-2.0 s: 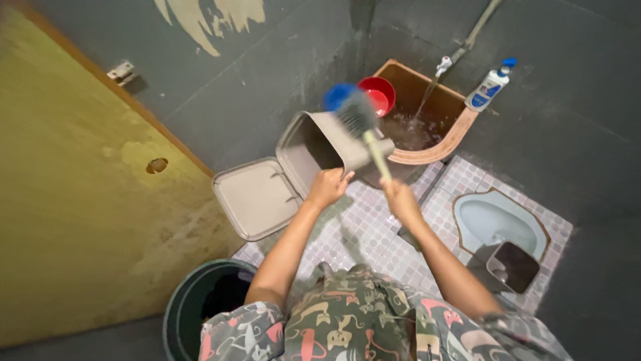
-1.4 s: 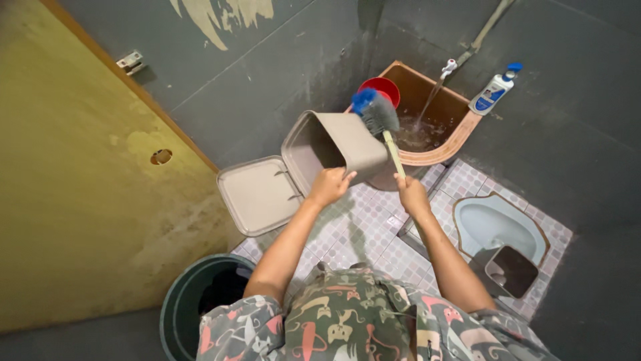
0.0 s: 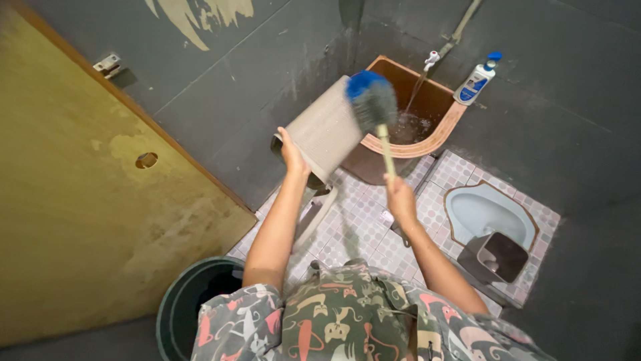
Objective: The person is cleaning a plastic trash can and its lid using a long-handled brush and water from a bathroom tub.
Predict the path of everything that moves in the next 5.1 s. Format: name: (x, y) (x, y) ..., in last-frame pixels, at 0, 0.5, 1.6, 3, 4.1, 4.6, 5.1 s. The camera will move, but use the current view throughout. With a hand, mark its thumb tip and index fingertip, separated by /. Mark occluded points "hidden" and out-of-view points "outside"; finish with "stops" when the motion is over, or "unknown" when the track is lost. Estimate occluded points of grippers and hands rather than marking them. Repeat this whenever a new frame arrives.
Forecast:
beige plastic trash can with hinged lid: (325, 132) (341, 140) (325, 135) (327, 138) (343, 151) (326, 151) (342, 150)
long-handled brush with blue and gray bristles: (383, 135) (347, 150) (391, 140) (359, 147) (363, 102) (355, 104) (372, 99)
left hand: (279, 129)/(299, 126) (286, 128)/(307, 128) (274, 134)/(297, 127) (275, 127)/(288, 128) (357, 204)/(361, 173) (359, 165)/(356, 135) (308, 143)/(287, 123)
right hand: (387, 177)/(389, 187) (371, 187)/(374, 187) (396, 181)/(396, 191) (378, 189)/(380, 197) (367, 151)/(368, 149) (362, 148)/(359, 139) (377, 147)/(373, 145)

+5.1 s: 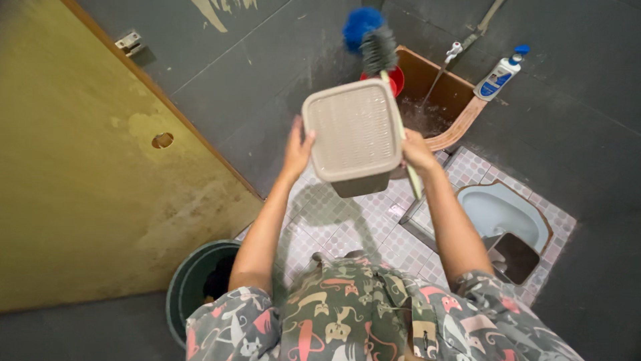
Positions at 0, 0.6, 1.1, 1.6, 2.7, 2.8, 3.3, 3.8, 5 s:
beige plastic trash can with hinged lid: (354, 140) (358, 130) (318, 159) (333, 151) (340, 153) (340, 153) (340, 145) stops
long-handled brush with blue and gray bristles: (388, 88) (405, 83) (403, 129) (351, 149) (369, 136) (369, 134) (366, 142) (384, 138) (379, 121)
left hand: (318, 131)/(299, 109) (335, 134)/(335, 126) (323, 119)/(317, 121) (324, 127)/(323, 119) (334, 142)/(331, 123) (333, 142)/(330, 122) (330, 132)/(327, 121) (336, 137)/(330, 123) (334, 139)/(329, 122)
right hand: (390, 139)/(386, 137) (404, 121)/(393, 133) (404, 166)/(397, 180) (374, 185)/(377, 193) (385, 174)/(386, 181) (384, 174)/(389, 183) (384, 182)/(386, 192) (389, 179)/(389, 194) (383, 162)/(384, 173)

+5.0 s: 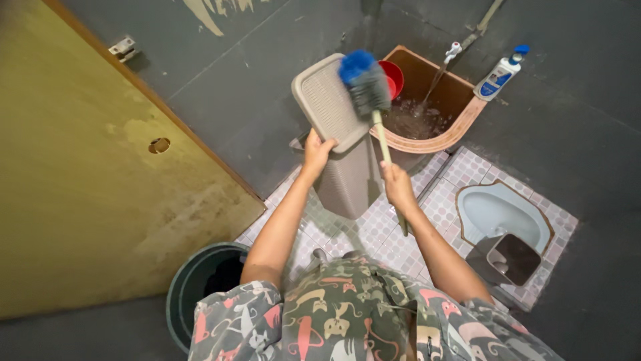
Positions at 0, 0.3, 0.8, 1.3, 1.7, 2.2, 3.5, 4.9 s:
beige plastic trash can with hinged lid: (343, 150) (340, 144) (338, 144) (345, 147) (344, 149) (349, 153) (346, 154) (331, 141)
long-handled brush with blue and gray bristles: (379, 124) (386, 131) (360, 145) (365, 135) (360, 138) (374, 121) (402, 120) (382, 171)
left hand: (334, 142)/(328, 126) (332, 141)/(325, 124) (329, 136)/(323, 122) (335, 142)/(329, 121) (336, 145)/(331, 125) (339, 147)/(335, 129) (339, 149)/(334, 130) (323, 120)/(314, 114)
right hand: (383, 165)/(384, 176) (387, 173)/(385, 184) (380, 186)/(382, 193) (382, 174)/(384, 183) (381, 174)/(384, 179) (384, 161)/(387, 171) (397, 164)/(396, 176) (391, 208)/(393, 216)

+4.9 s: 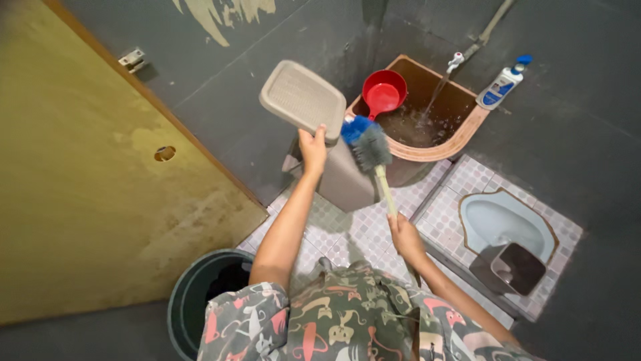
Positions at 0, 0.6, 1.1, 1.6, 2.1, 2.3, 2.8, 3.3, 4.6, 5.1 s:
beige plastic trash can with hinged lid: (330, 145) (318, 128) (325, 129) (309, 131) (323, 133) (324, 131) (314, 126) (321, 116) stops
long-handled brush with blue and gray bristles: (382, 175) (366, 162) (389, 156) (367, 161) (380, 150) (385, 151) (370, 164) (393, 156) (386, 150) (386, 145)
left hand: (323, 125)/(314, 118) (309, 120)/(300, 115) (303, 128)/(296, 124) (298, 133)/(295, 127) (299, 134)/(301, 133) (299, 136)/(301, 135) (304, 135)/(304, 132) (296, 134)/(296, 134) (295, 131)/(295, 131) (290, 133)/(289, 136)
right hand: (390, 213)/(392, 221) (379, 200)/(380, 205) (389, 189)/(390, 200) (382, 200)/(386, 210) (384, 181)/(384, 195) (386, 182)/(386, 194) (383, 202)/(381, 211) (389, 190)/(390, 203) (383, 185)/(385, 197) (386, 181)/(389, 189)

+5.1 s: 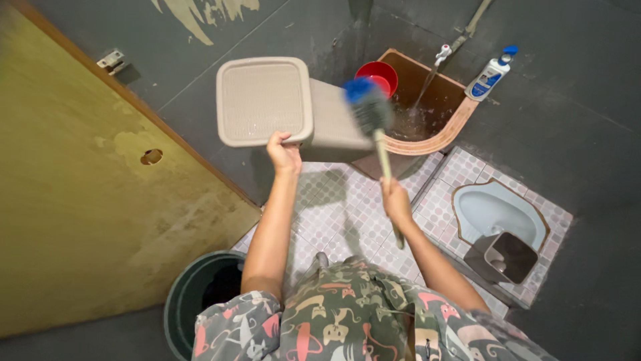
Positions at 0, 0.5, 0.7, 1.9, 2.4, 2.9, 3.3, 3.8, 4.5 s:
beige plastic trash can with hinged lid: (317, 118) (313, 118) (309, 110) (317, 118) (315, 129) (322, 140) (344, 140) (341, 146) (337, 130)
long-handled brush with blue and gray bristles: (380, 142) (357, 149) (382, 154) (371, 145) (367, 153) (369, 104) (371, 109) (373, 92) (392, 134)
left hand: (284, 133)/(283, 136) (287, 129)/(288, 130) (284, 127)/(284, 129) (289, 133)/(288, 134) (301, 132)/(300, 131) (330, 127)/(337, 131) (357, 144)/(357, 150) (342, 142)/(340, 139) (323, 124)/(326, 129)
right hand: (381, 178)/(384, 186) (373, 189)/(374, 196) (378, 190)/(379, 200) (373, 185)/(374, 192) (373, 189)/(373, 200) (353, 159)/(359, 149) (354, 152)/(359, 142) (371, 147)/(375, 139) (386, 180)/(386, 190)

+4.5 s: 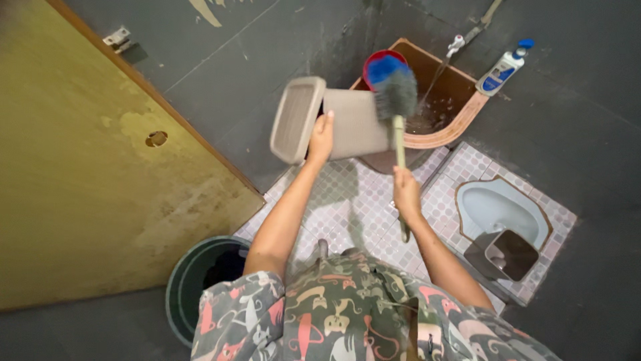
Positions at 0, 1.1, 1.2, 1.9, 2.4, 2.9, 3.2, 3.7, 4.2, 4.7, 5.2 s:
beige plastic trash can with hinged lid: (343, 122) (340, 120) (338, 127) (329, 129) (314, 123) (320, 130) (325, 133) (349, 138) (345, 141) (339, 131) (330, 131)
long-handled brush with blue and gray bristles: (399, 128) (359, 153) (387, 136) (388, 131) (385, 140) (378, 134) (387, 138) (371, 94) (362, 82) (400, 138) (361, 149)
left hand: (329, 115)/(332, 121) (300, 119)/(314, 127) (303, 123)/(315, 126) (326, 130)/(322, 128) (335, 142)/(325, 131) (339, 159)/(334, 143) (339, 154)/(335, 143) (329, 124)/(330, 117) (335, 129)/(338, 121) (311, 124)/(320, 133) (312, 126)/(312, 128)
right hand: (391, 174)/(390, 184) (380, 189)/(383, 192) (389, 178)/(389, 184) (388, 176)/(388, 185) (396, 183)/(397, 189) (386, 174)/(387, 188) (390, 171)/(389, 184) (355, 143)/(360, 132) (360, 125)/(363, 123) (396, 178)/(392, 190) (379, 189)/(383, 195)

